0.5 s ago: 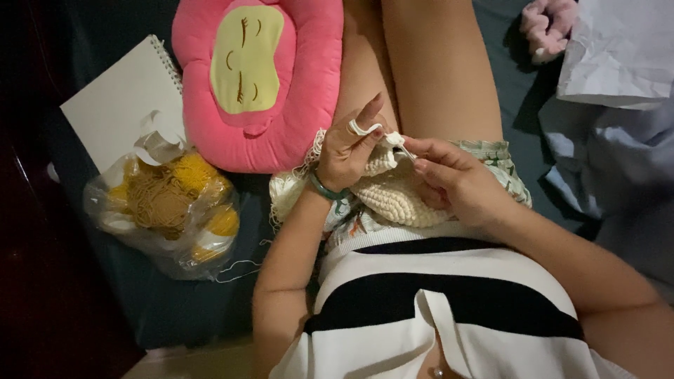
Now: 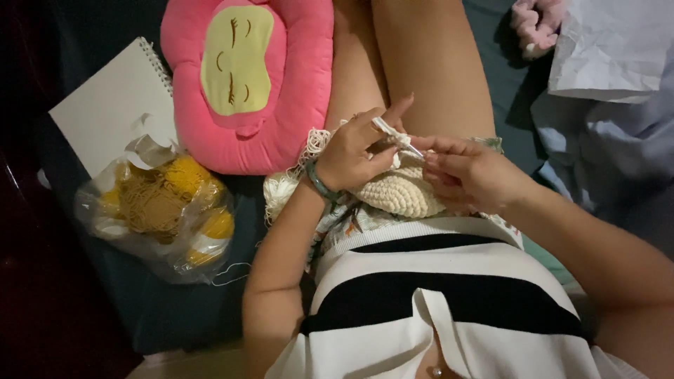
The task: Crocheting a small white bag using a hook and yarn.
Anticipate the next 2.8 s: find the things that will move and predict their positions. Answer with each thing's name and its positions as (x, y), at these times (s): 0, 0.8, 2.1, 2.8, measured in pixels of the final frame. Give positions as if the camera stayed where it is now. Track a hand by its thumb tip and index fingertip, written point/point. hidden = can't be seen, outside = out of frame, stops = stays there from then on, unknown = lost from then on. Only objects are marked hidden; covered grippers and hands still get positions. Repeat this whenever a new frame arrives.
small white crocheted bag: (398, 186) (406, 177) (380, 99) (368, 101)
metal crochet hook: (415, 152) (421, 143) (420, 121) (392, 131)
left hand: (398, 149)/(411, 107) (399, 146)/(419, 108) (374, 126)/(377, 76) (377, 167)/(396, 159)
right hand: (432, 161)/(406, 147) (443, 147)/(420, 140) (430, 134)/(405, 103) (402, 143)/(381, 125)

